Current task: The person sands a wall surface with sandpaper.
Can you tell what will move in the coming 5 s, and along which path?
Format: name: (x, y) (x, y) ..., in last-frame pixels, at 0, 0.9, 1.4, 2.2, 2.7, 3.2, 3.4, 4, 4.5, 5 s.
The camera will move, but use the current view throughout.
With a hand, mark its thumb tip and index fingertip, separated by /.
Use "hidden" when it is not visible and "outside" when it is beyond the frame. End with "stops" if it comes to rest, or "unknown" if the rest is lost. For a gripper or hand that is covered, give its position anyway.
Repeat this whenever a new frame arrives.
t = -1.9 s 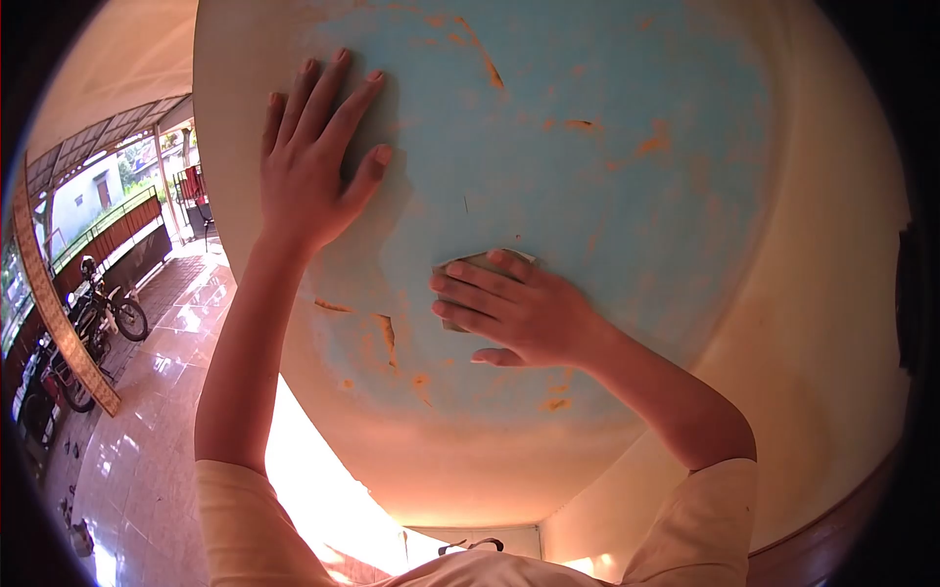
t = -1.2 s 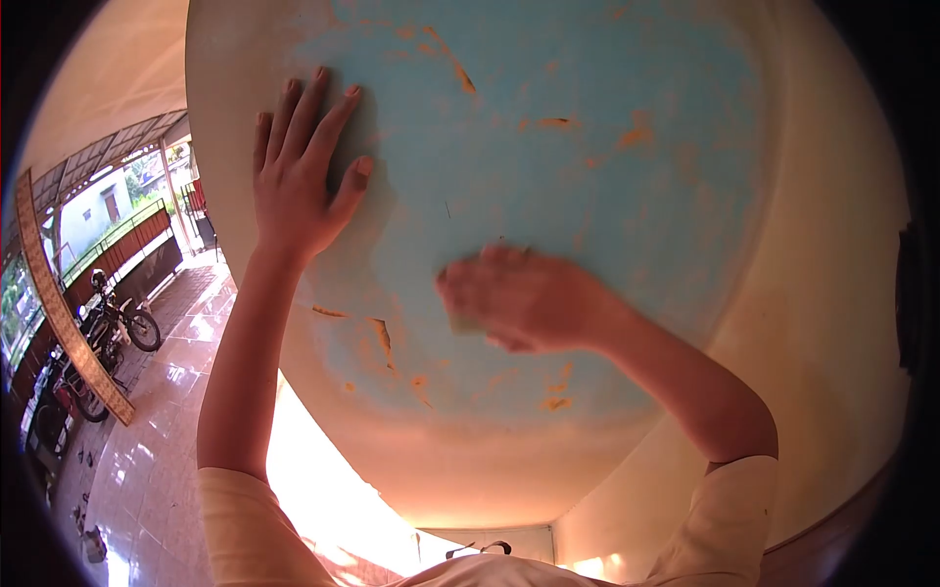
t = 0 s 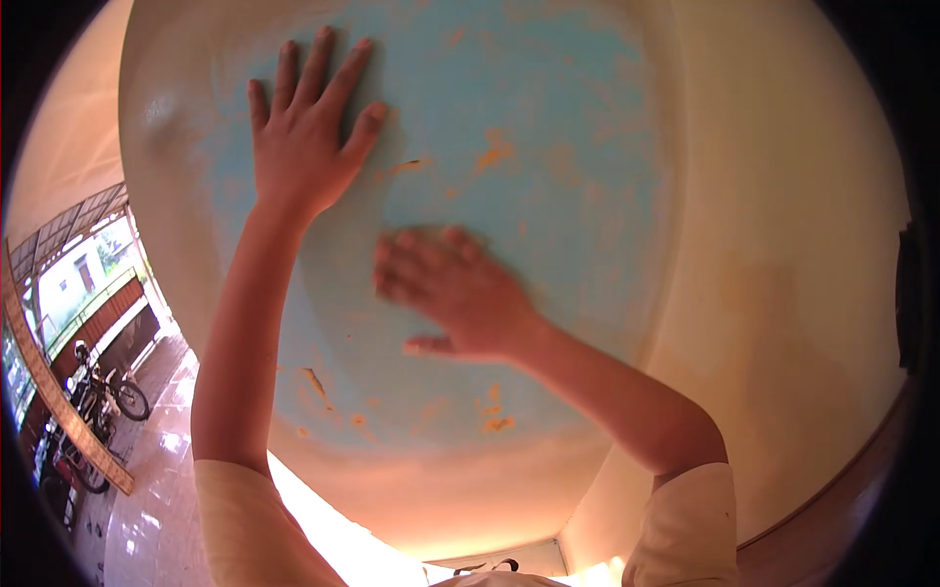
sandpaper sheet: (417, 264) (602, 156) (557, 328) (581, 420) (637, 93) (632, 273) (636, 138) outside hidden hidden
left hand: (373, 105)/(365, 45) (370, 147)/(361, 87) (479, 260)/(474, 199) unknown
right hand: (416, 325)/(390, 257) (539, 196)/(569, 134) (512, 369)/(521, 321) (545, 442)/(561, 413) (591, 112)/(618, 61) (582, 296)/(619, 246) (577, 163)/(620, 108) outside outside (283, 1)/outside

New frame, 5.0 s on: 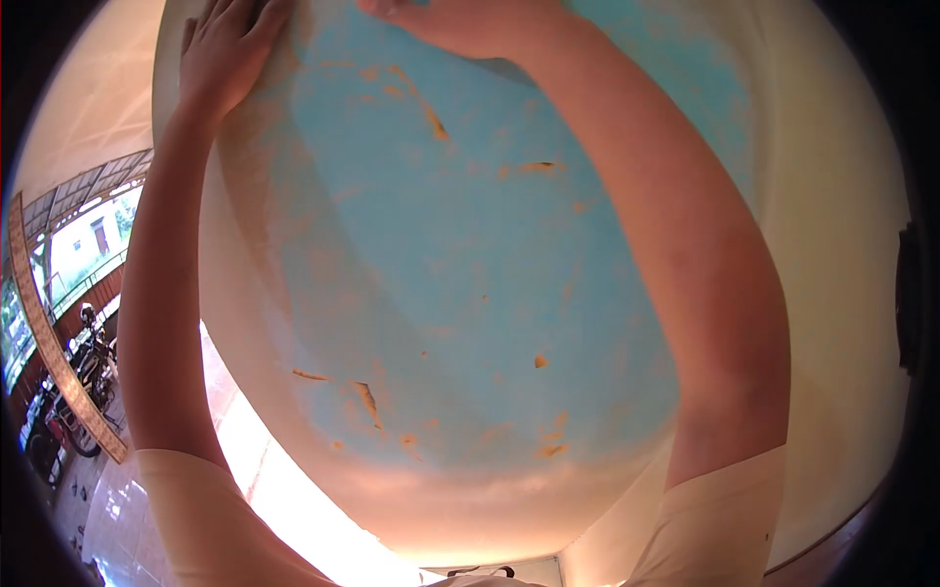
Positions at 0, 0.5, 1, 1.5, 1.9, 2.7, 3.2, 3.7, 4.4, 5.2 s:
sandpaper sheet: hidden hidden hidden (615, 34) (699, 43) (546, 47) hidden hidden (443, 100) (426, 31)
left hand: outside outside (471, 6)/outside (470, 24)/outside (498, 105)/(492, 20) (569, 121)/(579, 33) (478, 33)/outside unknown
right hand: outside outside (589, 5)/outside (589, 53)/outside (645, 47)/(675, 9) (585, 141)/(581, 104) (613, 106)/(626, 54) (579, 112)/(588, 53) stops

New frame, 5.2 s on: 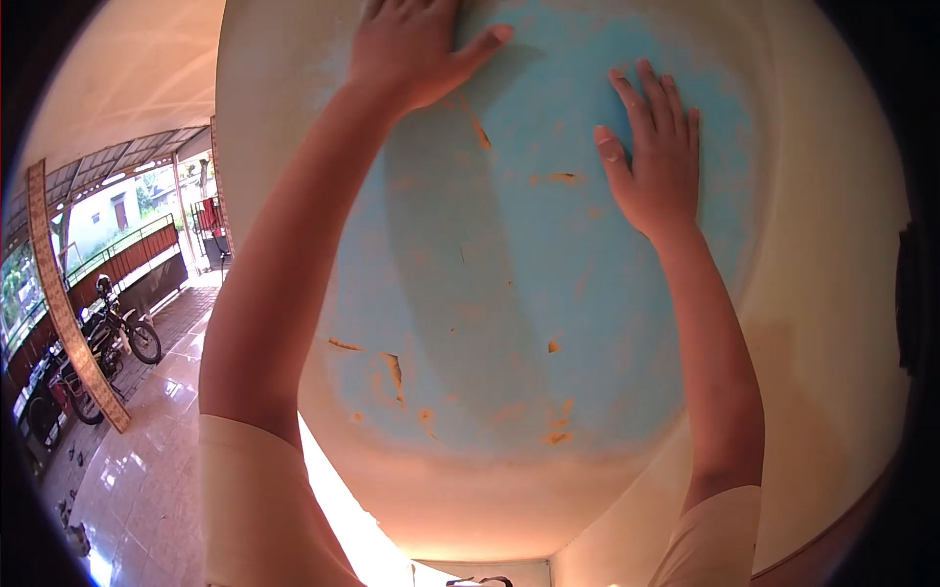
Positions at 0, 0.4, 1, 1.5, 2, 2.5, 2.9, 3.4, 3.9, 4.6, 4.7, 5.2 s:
sandpaper sheet: (482, 47) (476, 20) (345, 241) (354, 301) (319, 113) (309, 30) (388, 49) (353, 48) (323, 49) (350, 352) (358, 383) (333, 361)
left hand: (492, 30)/outside (509, 64)/outside (407, 271)/(351, 206) (410, 335)/(359, 273) (387, 139)/(333, 72) (373, 50)/outside (463, 141)/(475, 53) (430, 113)/(410, 18) (382, 77)/(362, 1) (407, 383)/(376, 333) (405, 407)/(379, 365) (377, 386)/(352, 336)
right hand: (602, 130)/(614, 77) (605, 130)/(617, 77) (555, 181)/(576, 118) (472, 316)/(487, 258) (485, 283)/(495, 220) unknown

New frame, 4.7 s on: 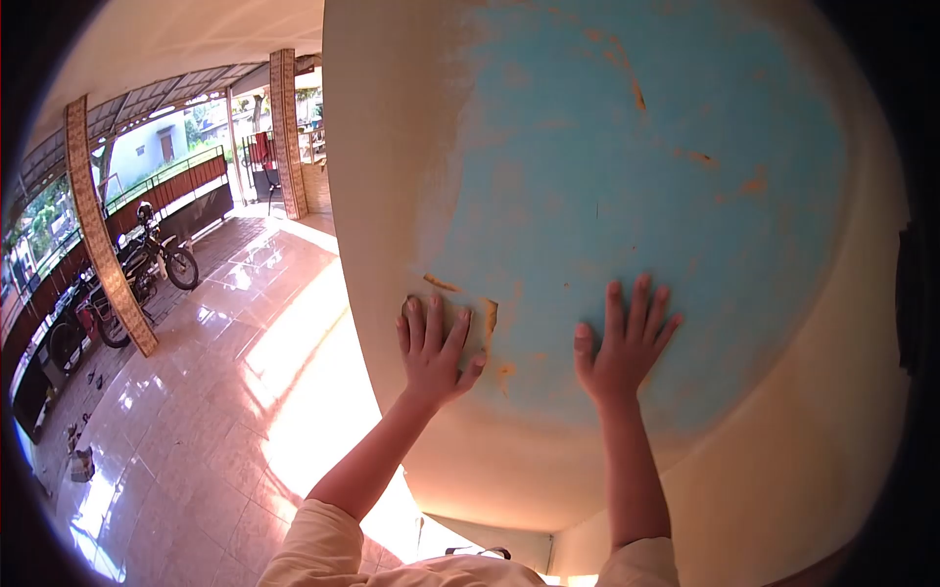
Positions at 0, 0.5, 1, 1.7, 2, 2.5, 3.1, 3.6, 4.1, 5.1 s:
sandpaper sheet: (435, 323) (417, 296) (435, 394) (444, 407) (445, 324) (482, 379) (521, 389) (517, 419) (479, 300) (485, 43)
left hand: (481, 354)/(461, 307) (462, 328)/(441, 271) (474, 415)/(454, 375) (484, 425)/(459, 392) (497, 356)/(460, 302) (524, 410)/(501, 367) (563, 420)/(541, 375) (548, 439)/(534, 406) (534, 322)/(500, 266) (557, 118)/(540, 29)
right hand: (584, 324)/(611, 280) (560, 385)/(581, 354) (558, 389)/(584, 360) (561, 402)/(580, 374) (553, 412)/(568, 387) (624, 389)/(650, 359) (602, 413)/(623, 387) (595, 416)/(617, 389) (671, 310)/(695, 266) unknown

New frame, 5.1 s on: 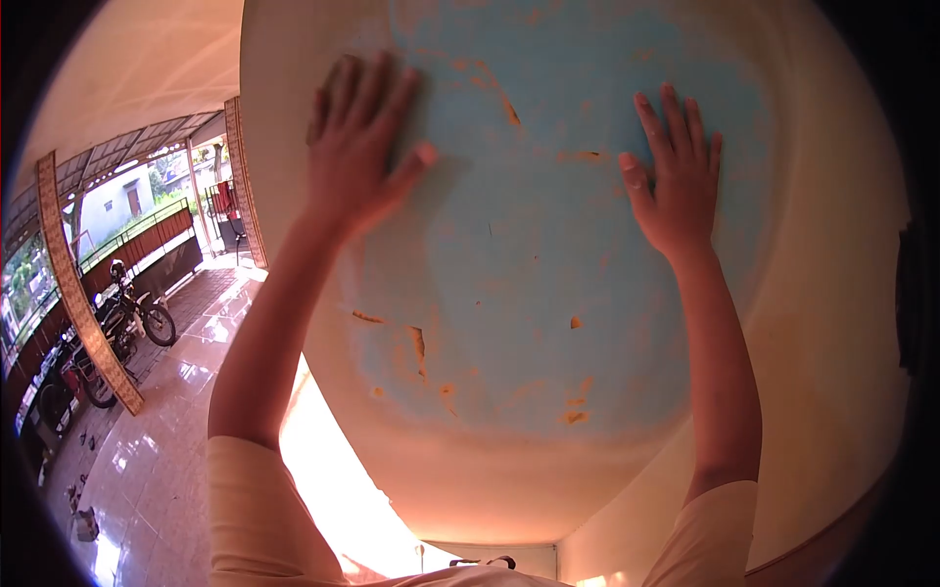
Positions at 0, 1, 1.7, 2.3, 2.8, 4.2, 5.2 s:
sandpaper sheet: (364, 94) hidden (586, 92) outside hidden hidden outside
left hand: (436, 147)/(413, 69) (467, 28)/outside (571, 121)/(591, 117) (404, 61)/(401, 7) (390, 47)/outside (446, 16)/outside outside

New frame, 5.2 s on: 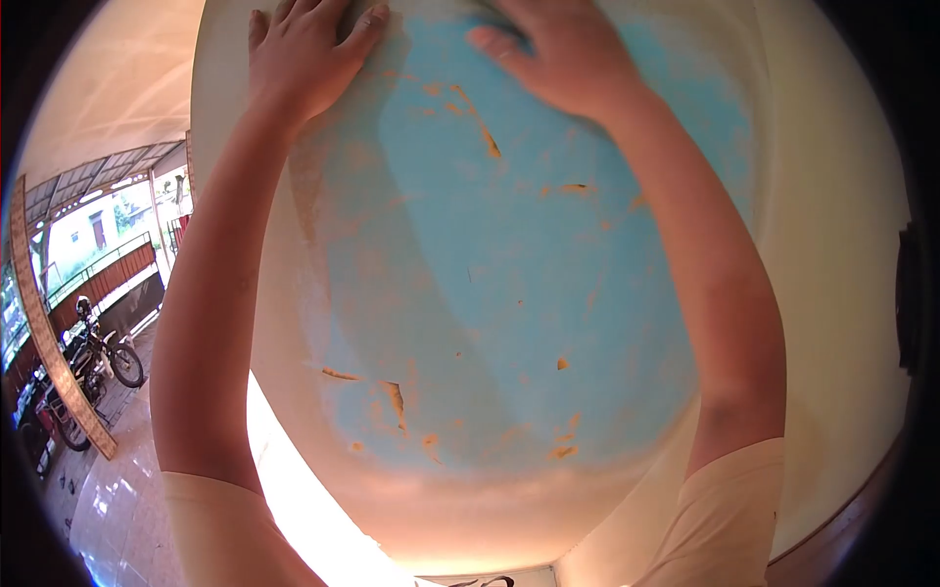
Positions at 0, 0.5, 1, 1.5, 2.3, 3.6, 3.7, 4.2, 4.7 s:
sandpaper sheet: (511, 9) (567, 43) (618, 82) (659, 123) (715, 173) (647, 317) (614, 367) (617, 414) (627, 413)
left hand: (381, 11)/outside (479, 48)/outside (519, 72)/outside (531, 90)/(519, 16) unknown
right hand: (490, 31)/outside (632, 26)/outside (671, 43)/(695, 15) (623, 175)/(632, 115) (668, 204)/(698, 160) (599, 347)/(618, 305) (570, 397)/(584, 357) (574, 429)/(588, 396) (586, 432)/(604, 402)

